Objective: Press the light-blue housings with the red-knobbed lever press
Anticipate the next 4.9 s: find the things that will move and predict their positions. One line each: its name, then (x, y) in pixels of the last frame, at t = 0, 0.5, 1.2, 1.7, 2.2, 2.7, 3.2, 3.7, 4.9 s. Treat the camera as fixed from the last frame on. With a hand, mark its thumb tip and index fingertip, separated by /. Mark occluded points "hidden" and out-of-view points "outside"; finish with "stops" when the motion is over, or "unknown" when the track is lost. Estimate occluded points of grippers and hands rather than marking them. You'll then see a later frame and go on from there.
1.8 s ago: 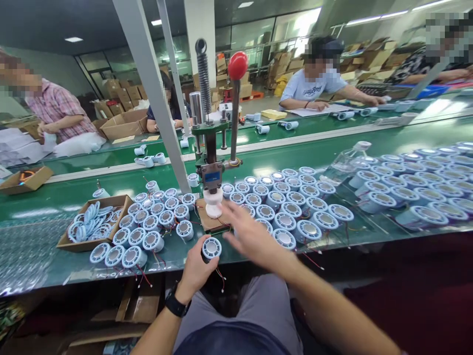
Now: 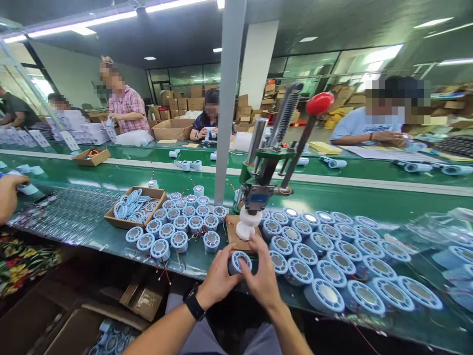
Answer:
light-blue housing: (239, 262) (247, 269) (464, 304) outside hidden hidden hidden hidden hidden
light-blue housing: hidden hidden hidden hidden (299, 191) (257, 275) (238, 272) (236, 273) (237, 225)
light-blue slotted ring: hidden hidden (144, 193) (231, 266) (229, 270) (229, 265) (238, 269) (236, 269) (237, 223)
right hand: (247, 254)/(255, 231) (239, 277)/(243, 263) (468, 311)/(466, 295) unknown

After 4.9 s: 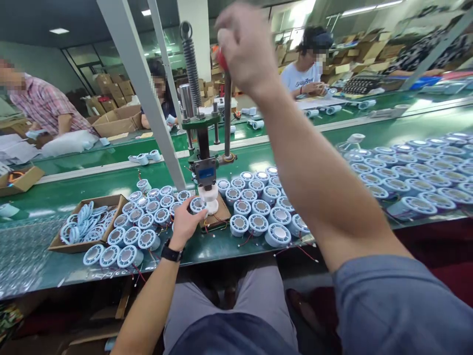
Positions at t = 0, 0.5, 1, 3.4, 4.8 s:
red-knobbed press lever: (228, 101) (244, 108) hidden (224, 104) (224, 104)
light-blue housing: (197, 206) (207, 203) hidden hidden hidden
light-blue slotted ring: hidden hidden hidden (189, 250) (202, 241)
left hand: (207, 209)/(201, 198) (217, 207)/(209, 190) unknown
right hand: (234, 21)/(232, 36) (271, 62)/(234, 78) unknown

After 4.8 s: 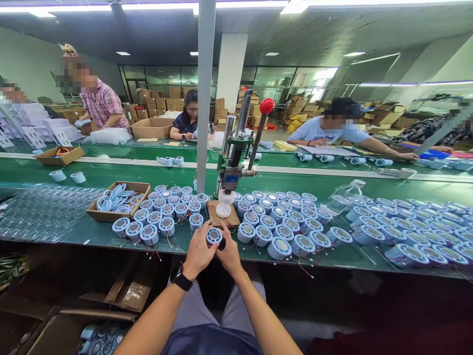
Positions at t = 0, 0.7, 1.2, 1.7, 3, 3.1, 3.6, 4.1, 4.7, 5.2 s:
red-knobbed press lever: (259, 132) (262, 129) (269, 141) (273, 146) (263, 128) stops
light-blue housing: (214, 238) (216, 203) (224, 205) hidden (359, 249) (354, 246) hidden hidden hidden hidden
light-blue housing: hidden hidden hidden hidden hidden hidden hidden hidden (232, 236) (217, 237)
light-blue slotted ring: (214, 235) (217, 201) hidden hidden (363, 248) (357, 245) hidden hidden hidden hidden
light-blue slotted ring: hidden hidden hidden hidden (156, 177) (164, 179) (209, 239) (207, 241) (209, 242) (217, 235)
left hand: (214, 243)/(211, 220) (222, 208)/(219, 197) (229, 210)/(228, 195) unknown
right hand: (214, 244)/(218, 222) (267, 107)/(267, 98) (282, 108)/(269, 113) (277, 138)/(277, 128) (349, 241)/(371, 241) (346, 240)/(364, 238) (244, 169)/(245, 168) (254, 176)/(259, 169) (234, 246)/(224, 233) (217, 246)/(220, 228)

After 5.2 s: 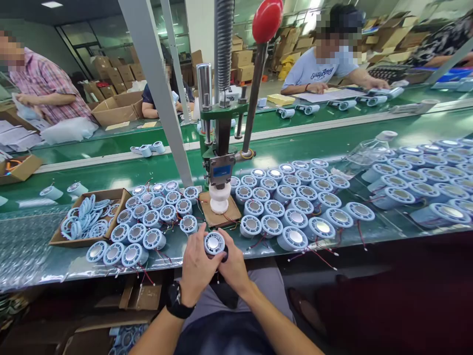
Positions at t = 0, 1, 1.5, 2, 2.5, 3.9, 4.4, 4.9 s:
red-knobbed press lever: (257, 77) (251, 89) (248, 94) (251, 91) (254, 88) (255, 81) stops
light-blue housing: (214, 246) (212, 244) (216, 198) (218, 200) (217, 199) hidden (368, 217) (368, 217)
light-blue housing: (188, 225) (188, 225) (188, 225) (188, 225) (188, 225) (188, 225) (189, 225) (227, 247)
light-blue slotted ring: hidden hidden hidden hidden hidden hidden (128, 201) (197, 243)
left hand: (217, 250)/(203, 225) (217, 249)/(208, 230) (226, 201)/(219, 188) (226, 208)/(213, 186) (225, 205)/(206, 184) (94, 236)/(101, 229) (123, 205)/(129, 198) (198, 254)/(201, 236)

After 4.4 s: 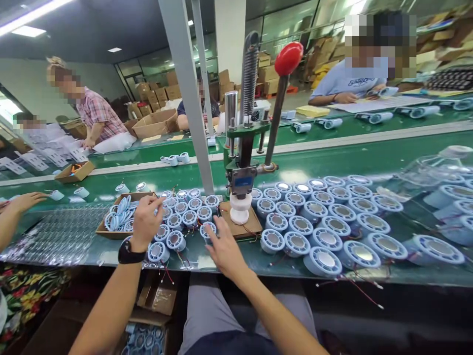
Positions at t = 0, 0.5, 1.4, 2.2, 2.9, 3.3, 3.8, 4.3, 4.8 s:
red-knobbed press lever: (279, 103) (279, 103) (279, 103) (274, 117) (288, 226) (280, 112) (275, 109) stops
light-blue housing: (209, 232) (246, 259) (229, 253) (230, 212) (239, 214) (237, 213) (241, 214) (278, 262) (429, 243)
light-blue housing: (175, 241) (175, 241) (175, 241) (175, 241) (175, 241) (175, 241) (175, 241) (179, 244) (202, 234)
light-blue slotted ring: (160, 202) (216, 251) (229, 251) (230, 210) hidden hidden hidden (280, 262) (433, 239)
left hand: (156, 206)/(161, 200) (216, 262)/(221, 245) (226, 261)/(227, 234) (236, 217)/(231, 203) (244, 215)/(236, 199) (234, 244)/(230, 222) (182, 265)/(183, 244) (180, 262)/(180, 245) (202, 251)/(202, 236)
right hand: (206, 248)/(203, 231) (245, 266)/(242, 262) (232, 263)/(233, 238) (274, 37)/(264, 49) (333, 280)/(310, 273) (306, 72)/(293, 53) (231, 213)/(255, 196) (269, 267)/(287, 249) (422, 238)/(433, 231)

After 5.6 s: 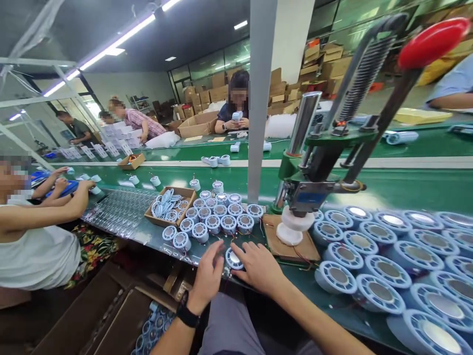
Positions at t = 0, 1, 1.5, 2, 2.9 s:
light-blue housing: (235, 258) outside outside hidden hidden
right hand: (235, 272)/(230, 246) outside unknown

